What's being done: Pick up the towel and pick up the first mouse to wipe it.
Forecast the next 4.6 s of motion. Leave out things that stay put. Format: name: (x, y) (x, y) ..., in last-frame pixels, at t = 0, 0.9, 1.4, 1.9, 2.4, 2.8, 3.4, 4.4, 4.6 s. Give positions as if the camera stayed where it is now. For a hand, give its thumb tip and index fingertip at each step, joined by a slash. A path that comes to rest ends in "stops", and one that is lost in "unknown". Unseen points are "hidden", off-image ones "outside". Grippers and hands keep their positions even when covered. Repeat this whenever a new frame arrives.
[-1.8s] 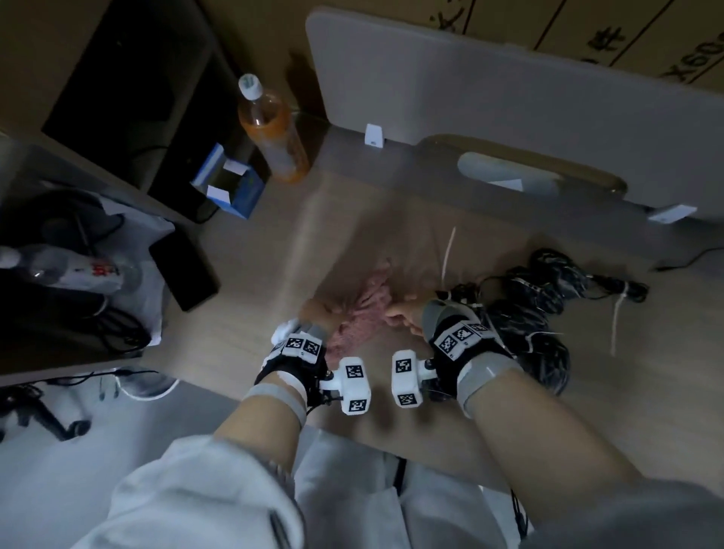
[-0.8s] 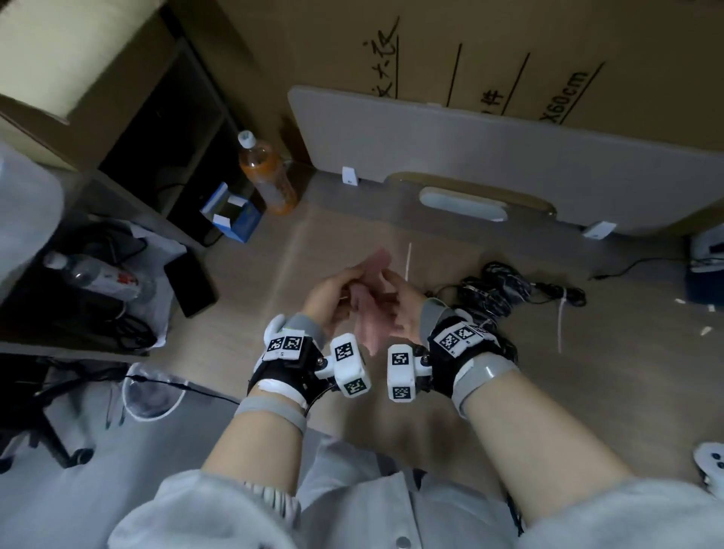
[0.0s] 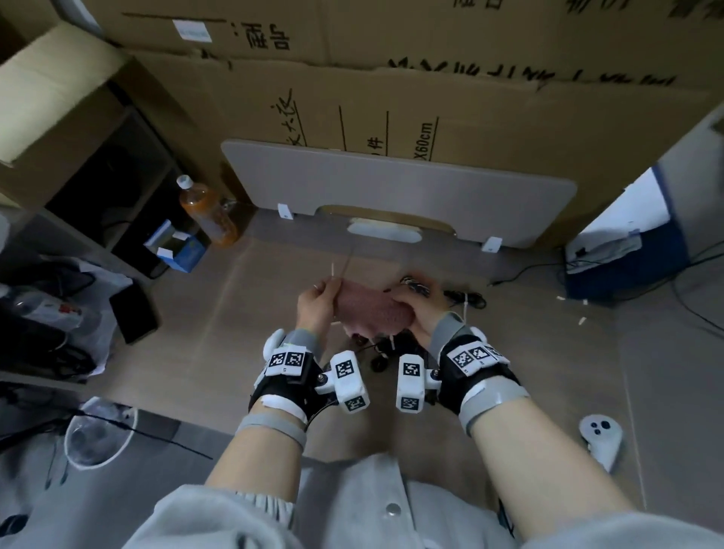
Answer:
pink towel: (369, 311) (370, 297) (360, 316) (387, 370) (401, 396) (399, 372) (385, 306) (331, 286) (330, 285)
black wired mouse: hidden hidden hidden (327, 369) (341, 363) (348, 352) (328, 308) (311, 254) (313, 250)
left hand: (338, 279)/(341, 283) (345, 280)/(339, 283) (365, 284)/(369, 305) (337, 373)/(331, 357) (347, 387)/(320, 361) (367, 363)/(345, 360) (336, 297)/(347, 306) (321, 248)/(346, 255) (325, 243)/(353, 251)
right hand: (385, 296)/(401, 279) (412, 295)/(419, 313) (370, 277)/(366, 297) (404, 356)/(388, 357) (416, 369)/(403, 376) (416, 355)/(403, 359) (399, 285)/(391, 289) (333, 268)/(330, 258) (333, 273)/(341, 256)

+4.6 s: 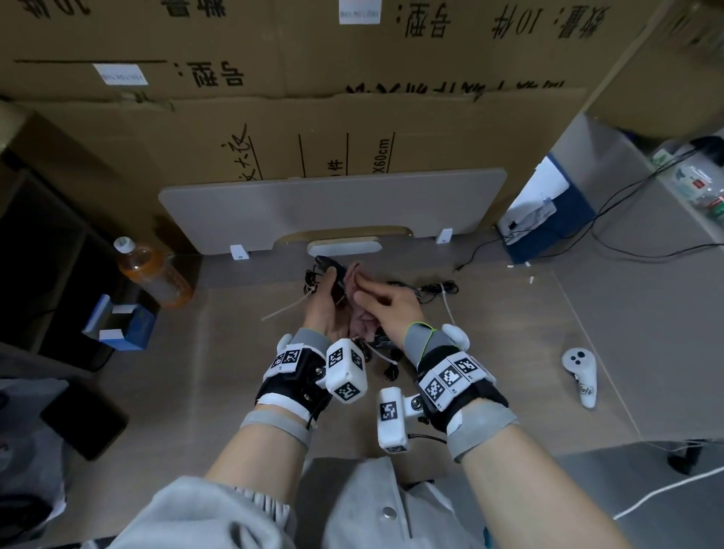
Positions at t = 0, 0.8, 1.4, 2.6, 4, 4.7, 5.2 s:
pink towel: (359, 308) (408, 281) (398, 287) (372, 306) (368, 314) (385, 296) (384, 290)
black wired mouse: (333, 278) (356, 289) (362, 284) (342, 278) (339, 272) (363, 294) (357, 297)
left hand: (334, 269)/(362, 270) (347, 281)/(364, 288) (353, 276)/(368, 281) (361, 279)/(352, 278) (339, 261)/(356, 277) (363, 277)/(378, 290) (355, 275)/(373, 288)
right hand: (360, 295)/(359, 277) (414, 250)/(405, 240) (415, 261)/(402, 262) (360, 301)/(364, 278) (353, 305)/(353, 290) (380, 260)/(375, 259) (380, 267)/(377, 256)

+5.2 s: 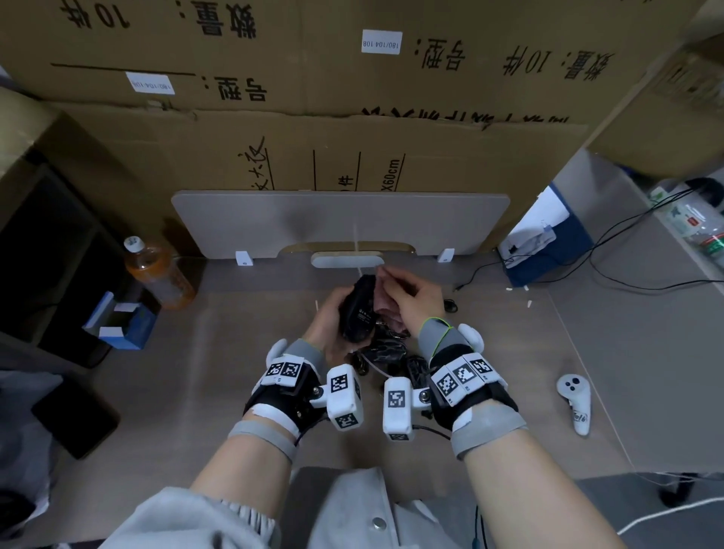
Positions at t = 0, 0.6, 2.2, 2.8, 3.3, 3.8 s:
pink towel: (386, 303) (363, 284) (359, 321) (366, 320) (363, 312) (403, 295)
black wired mouse: (359, 309) (356, 306) (344, 302) (344, 303) (342, 298) (378, 300)
left hand: (358, 288)/(374, 301) (350, 270)/(369, 291) (333, 287)/(360, 297) (348, 282)/(370, 293) (343, 269)/(368, 279) (374, 276)/(397, 287)
right hand: (384, 281)/(381, 270) (357, 278)/(356, 263) (347, 315)/(353, 303) (346, 296)/(352, 292) (354, 289)/(349, 280) (399, 266)/(395, 262)

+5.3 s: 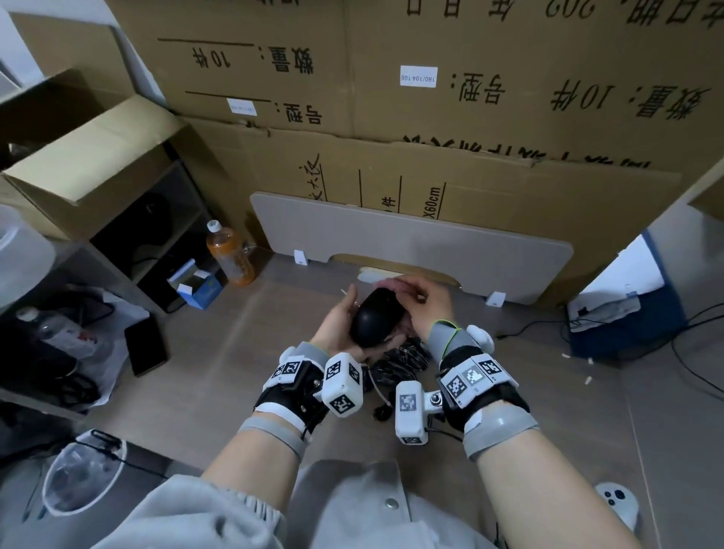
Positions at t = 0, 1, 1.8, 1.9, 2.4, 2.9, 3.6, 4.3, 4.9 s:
pink towel: (399, 308) (390, 330) (393, 306) (386, 307) (388, 320) (396, 306) (398, 316) (364, 326) (364, 322)
black wired mouse: (376, 317) (364, 334) (366, 311) (361, 309) (368, 288) (377, 303) (374, 303) (337, 307) (338, 312)
left hand: (358, 287)/(386, 309) (345, 287)/(383, 303) (351, 293)/(360, 300) (347, 290)/(361, 297) (350, 267)/(363, 283) (370, 269)/(382, 287) (353, 268)/(375, 284) (309, 280)/(324, 285) (323, 285)/(326, 296)
right hand: (402, 296)/(395, 284) (365, 295)/(361, 293) (389, 276)/(386, 268) (378, 277)/(375, 275) (381, 280)/(372, 280) (384, 270)/(375, 264) (384, 269)/(371, 269) (361, 316)/(345, 297) (355, 310)/(351, 293)

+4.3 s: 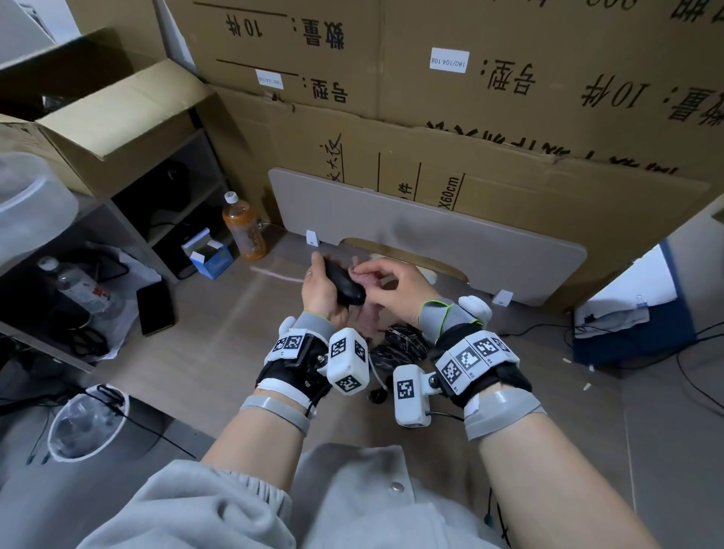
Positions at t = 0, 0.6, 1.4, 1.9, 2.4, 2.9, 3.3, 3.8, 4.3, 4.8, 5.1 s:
pink towel: (369, 303) (370, 299) (381, 289) (391, 296) (387, 307) (398, 314) (406, 312) (404, 312) (396, 314) stops
black wired mouse: (344, 284) (345, 289) (355, 276) (364, 292) (362, 297) (375, 306) (372, 298) (370, 301) (369, 309) stops
left hand: (320, 255)/(334, 261) (333, 260)/(335, 273) (356, 275)/(364, 275) (366, 279)/(369, 275) (369, 287)/(369, 285) (381, 298)/(383, 290) (381, 284)/(387, 291) (378, 288)/(378, 288) (378, 299)/(377, 296) (370, 297)/(370, 293) (377, 300)/(376, 295)
right hand: (367, 293)/(354, 273) (362, 287)/(360, 270) (378, 271)/(377, 256) (384, 272)/(383, 262) (374, 281)/(374, 278) (385, 286)/(386, 282) (399, 284)/(400, 281) (399, 285)/(398, 281) (382, 287)/(381, 283) (376, 282)/(375, 278) (384, 283)/(377, 279)

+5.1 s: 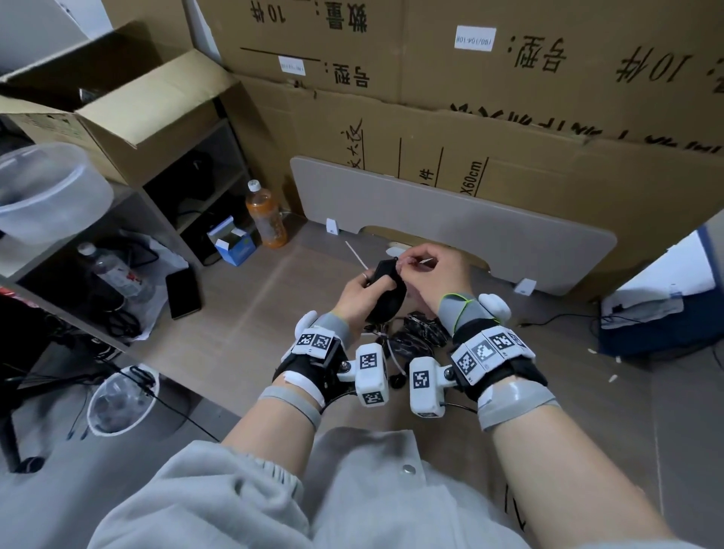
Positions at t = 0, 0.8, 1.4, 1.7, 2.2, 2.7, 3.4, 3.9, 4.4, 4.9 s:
pink towel: (414, 298) (422, 290) (424, 293) (429, 295) (418, 296) (424, 295) (423, 298) (432, 297) (420, 294) (423, 302)
right hand: (405, 266)/(398, 263) (412, 253)/(408, 248) (405, 259)/(406, 253) (415, 257)/(415, 251) (401, 264)/(400, 260) (411, 259)/(412, 255) (412, 263)/(411, 259) (421, 257)/(418, 256) (404, 259)/(404, 257) (410, 267)/(408, 264)

